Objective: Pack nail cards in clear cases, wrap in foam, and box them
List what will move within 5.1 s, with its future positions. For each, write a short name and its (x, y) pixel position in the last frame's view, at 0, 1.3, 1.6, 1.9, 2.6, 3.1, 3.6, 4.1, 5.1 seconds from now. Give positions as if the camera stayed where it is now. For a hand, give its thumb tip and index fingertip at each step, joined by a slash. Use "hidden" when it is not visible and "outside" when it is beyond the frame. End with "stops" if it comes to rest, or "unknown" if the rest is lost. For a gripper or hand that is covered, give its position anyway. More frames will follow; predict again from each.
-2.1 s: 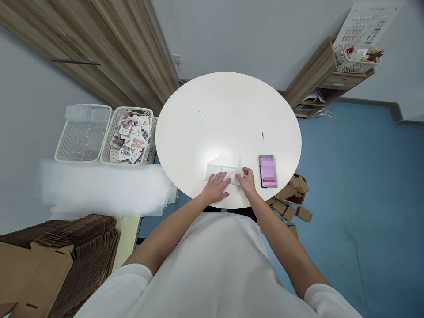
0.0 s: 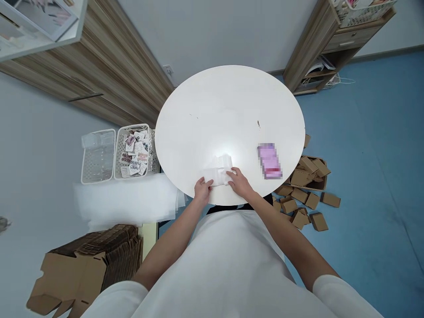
white foam-wrapped case: (219, 173) (222, 170) (222, 170) (222, 171) (223, 178) (223, 179) (222, 174) (218, 170) (168, 155)
left hand: (212, 180)/(207, 178) (224, 189)/(224, 179) (222, 192)/(224, 179) (221, 190)/(224, 178) (218, 180)/(216, 176) (213, 181)/(210, 178) (215, 182)/(215, 176) (213, 178)/(211, 174) (164, 161)/(163, 158)
right hand: (231, 182)/(226, 172) (226, 186)/(224, 179) (227, 188)/(222, 180) (227, 185)/(223, 179) (227, 174)/(228, 174) (236, 182)/(239, 176) (229, 181)/(230, 171) (226, 175)/(224, 166) (172, 162)/(174, 154)

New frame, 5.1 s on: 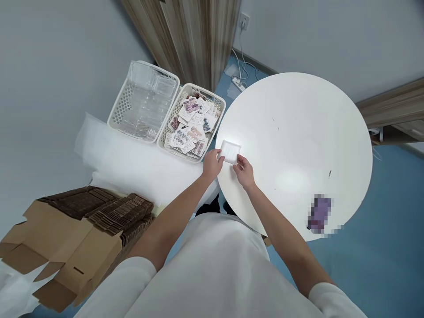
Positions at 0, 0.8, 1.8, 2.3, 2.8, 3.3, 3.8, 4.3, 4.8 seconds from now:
brown cardboard mailer box: (66, 247) (66, 247) (66, 247) (75, 254) (67, 258) (54, 270) (43, 274) (31, 281) (48, 267)
left hand: (223, 157)/(222, 152) (224, 192)/(223, 184) (107, 266)/(101, 255) (109, 257)/(114, 250) (86, 272)/(101, 263) (78, 291)/(93, 277) (74, 294)/(69, 283) (69, 297)/(55, 288) (80, 289)/(65, 279)
right hand: (235, 166)/(238, 155) (243, 203)/(249, 188) (126, 255)/(112, 250) (117, 255)/(103, 249) (127, 260)/(119, 258) (64, 274)/(79, 254) (40, 295)/(59, 286) outside/(17, 310) (22, 296)/(47, 267)

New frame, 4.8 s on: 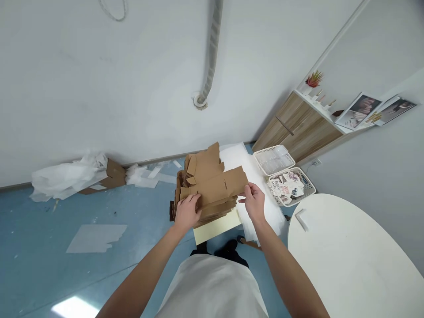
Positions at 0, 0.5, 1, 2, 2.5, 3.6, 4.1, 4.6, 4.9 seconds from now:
brown cardboard mailer box: (213, 184) (215, 182) (234, 177) (342, 269) (355, 316) (355, 316) (341, 306) stops
left hand: (199, 208)/(201, 196) (201, 201)/(195, 202) (209, 209)/(194, 182) (308, 254)/(302, 248) (341, 299)/(333, 285) (327, 304)/(338, 293) (320, 299)/(324, 304) (316, 297)/(333, 296) (311, 297)/(343, 289)
right hand: (248, 186)/(244, 184) (248, 182)/(247, 183) (260, 177)/(259, 179) outside outside outside outside outside outside

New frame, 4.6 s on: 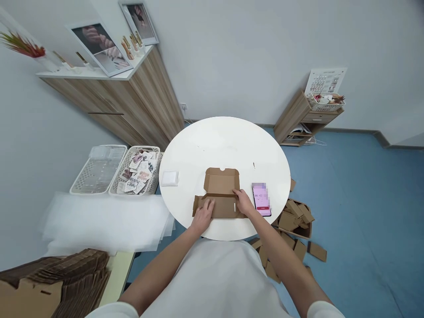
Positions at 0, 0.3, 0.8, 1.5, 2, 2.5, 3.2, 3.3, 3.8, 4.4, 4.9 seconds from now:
brown cardboard mailer box: (221, 198) (221, 198) (219, 195) (217, 197) (217, 197) (216, 197) (214, 197) (213, 197) (215, 198) (212, 197) (216, 201)
left hand: (209, 217)/(215, 202) (208, 220)/(214, 191) (210, 220)/(215, 193) (194, 214)/(193, 202) (205, 208)/(203, 204) (200, 208)/(199, 203) (206, 222)/(203, 196) (203, 227)/(205, 196) (201, 224)/(206, 195) (203, 225)/(205, 195) (203, 229)/(208, 199)
right hand: (239, 201)/(232, 190) (238, 202)/(230, 195) (223, 219)/(223, 195) (226, 217)/(221, 195) (226, 218)/(219, 195) (224, 224)/(219, 197) (221, 223)/(217, 197) (220, 223)/(217, 197) (238, 215)/(247, 206) (224, 211)/(228, 204) (230, 213)/(231, 212)

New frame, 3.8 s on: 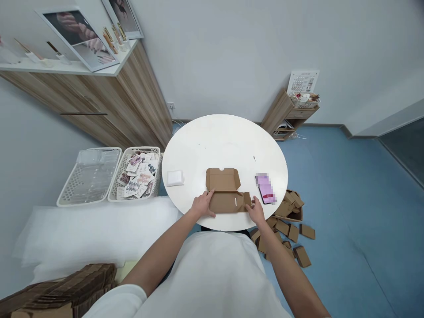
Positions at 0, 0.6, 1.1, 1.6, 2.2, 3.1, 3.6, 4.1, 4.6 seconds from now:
brown cardboard mailer box: (224, 192) (222, 191) (225, 194) (226, 194) (225, 194) (231, 177) stops
left hand: (215, 218)/(215, 190) (217, 218)/(214, 190) (218, 222)/(217, 193) (220, 217)/(213, 193) (213, 207)/(211, 203) (222, 193)/(215, 187) (196, 191)/(186, 186) (170, 182)/(164, 177) (171, 184)/(169, 178)
right hand: (248, 205)/(254, 196) (235, 202)/(237, 196) (240, 204)/(240, 203) (240, 204)/(241, 204) (242, 206)/(242, 202) (246, 189)/(245, 185) (239, 189)/(238, 187) (187, 181)/(188, 178) (182, 182)/(182, 175)

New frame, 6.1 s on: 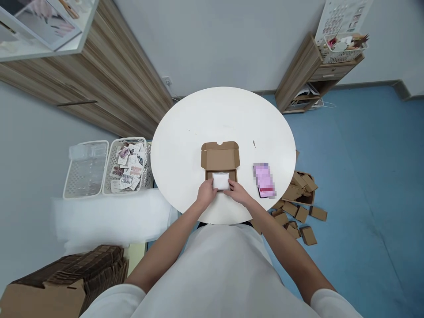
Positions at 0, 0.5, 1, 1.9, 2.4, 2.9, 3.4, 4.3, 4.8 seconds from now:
brown cardboard mailer box: (221, 169) (221, 169) (220, 169) (220, 184) (222, 183) (221, 184) (221, 187) (214, 190) (216, 186)
left hand: (217, 189)/(217, 183) (203, 180)/(201, 174) (193, 157)/(203, 162) (189, 175)/(205, 173) (204, 178)/(208, 176) (208, 190)/(206, 184) (205, 199)/(207, 186) (195, 197)/(200, 189) (198, 190)/(201, 183)
right hand: (224, 192)/(222, 182) (240, 183)/(241, 177) (241, 153)/(235, 158) (244, 189)/(235, 174) (244, 174)/(236, 173) (236, 187)/(236, 182) (235, 204)/(236, 190) (232, 199)/(232, 188) (234, 189)/(232, 179)

